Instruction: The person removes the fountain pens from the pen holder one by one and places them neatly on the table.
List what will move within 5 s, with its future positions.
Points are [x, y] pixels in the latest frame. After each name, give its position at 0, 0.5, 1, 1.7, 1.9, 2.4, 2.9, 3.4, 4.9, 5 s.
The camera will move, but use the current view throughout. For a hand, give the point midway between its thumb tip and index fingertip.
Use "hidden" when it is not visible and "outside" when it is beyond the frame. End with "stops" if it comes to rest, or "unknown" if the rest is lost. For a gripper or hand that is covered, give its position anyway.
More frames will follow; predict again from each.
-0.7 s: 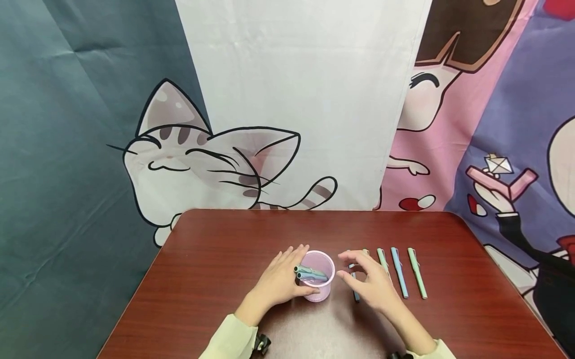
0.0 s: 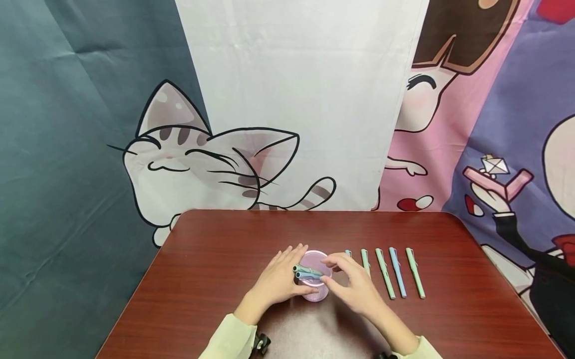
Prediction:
blue fountain pen: [310, 276] [310, 276] [310, 276] [307, 277] [310, 278] [312, 274] [315, 265] [322, 265] [364, 266] [369, 264]
right hand: [322, 272] [310, 277] [301, 279] [300, 278] [301, 279] [303, 276] [312, 266] [322, 258] [368, 249] [373, 249]

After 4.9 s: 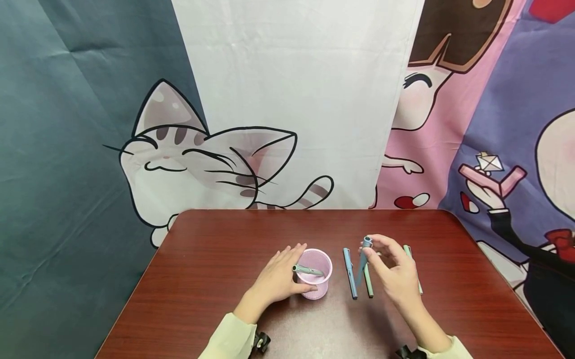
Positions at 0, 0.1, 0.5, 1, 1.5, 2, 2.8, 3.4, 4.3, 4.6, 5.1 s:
blue fountain pen: [362, 263] [367, 261] [381, 263] [397, 265] [417, 264] [426, 266] [439, 267] [439, 268] [435, 270] stops
right hand: [367, 246] [371, 246] [386, 246] [404, 247] [424, 246] [433, 246] [442, 246] [437, 246] [428, 249] stops

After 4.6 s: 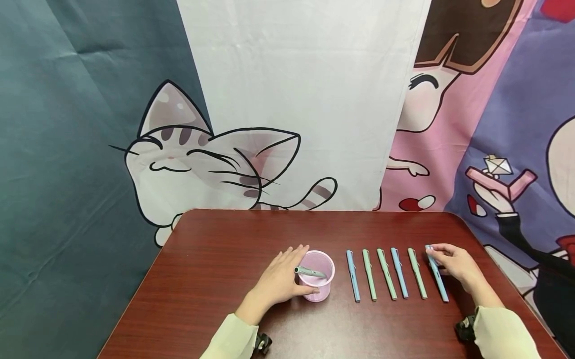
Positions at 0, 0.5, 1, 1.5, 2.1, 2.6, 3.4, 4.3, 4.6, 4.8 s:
blue fountain pen: [438, 274] [435, 271] [433, 271] stops
right hand: [430, 252] [430, 252] [428, 253] [427, 254] [431, 253] [432, 255] [419, 254] [404, 257] [400, 258] [396, 259]

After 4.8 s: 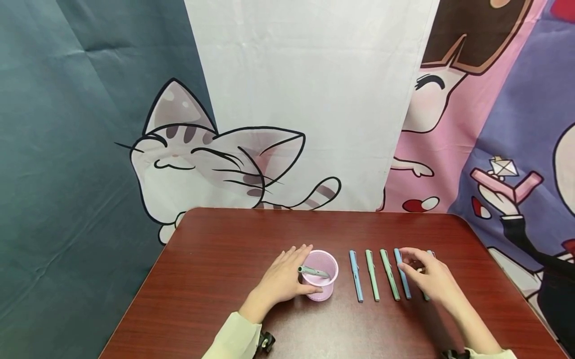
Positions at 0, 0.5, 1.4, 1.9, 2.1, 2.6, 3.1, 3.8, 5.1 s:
right hand: [400, 260] [390, 262] [365, 269] [353, 273] [348, 273] [340, 276] [332, 278] [320, 273] [303, 274]

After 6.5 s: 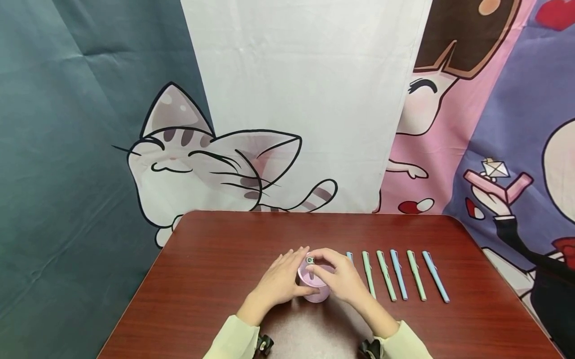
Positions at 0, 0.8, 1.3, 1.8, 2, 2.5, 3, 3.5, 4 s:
green fountain pen: [311, 268] [323, 260] [335, 266] [346, 267] [351, 268] [369, 269] [393, 271] [417, 270] [434, 272]
right hand: [306, 264] [325, 248] [335, 243] [345, 246] [350, 247] [369, 248] [393, 247] [417, 245] [433, 245]

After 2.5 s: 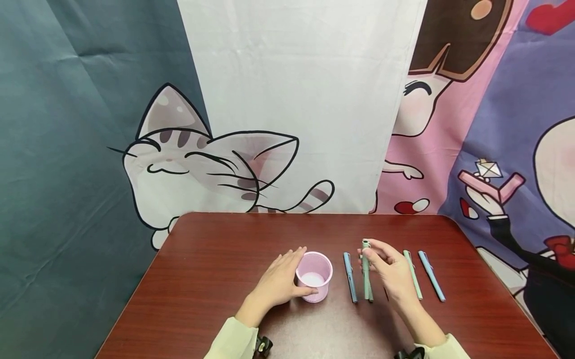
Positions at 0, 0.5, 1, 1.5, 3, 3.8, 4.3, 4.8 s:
green fountain pen: [367, 269] [390, 271] [414, 269] [430, 271] [456, 278] [459, 274] [442, 275] [440, 274]
right hand: [366, 248] [389, 246] [414, 244] [429, 244] [449, 254] [447, 255] [446, 256] [442, 259]

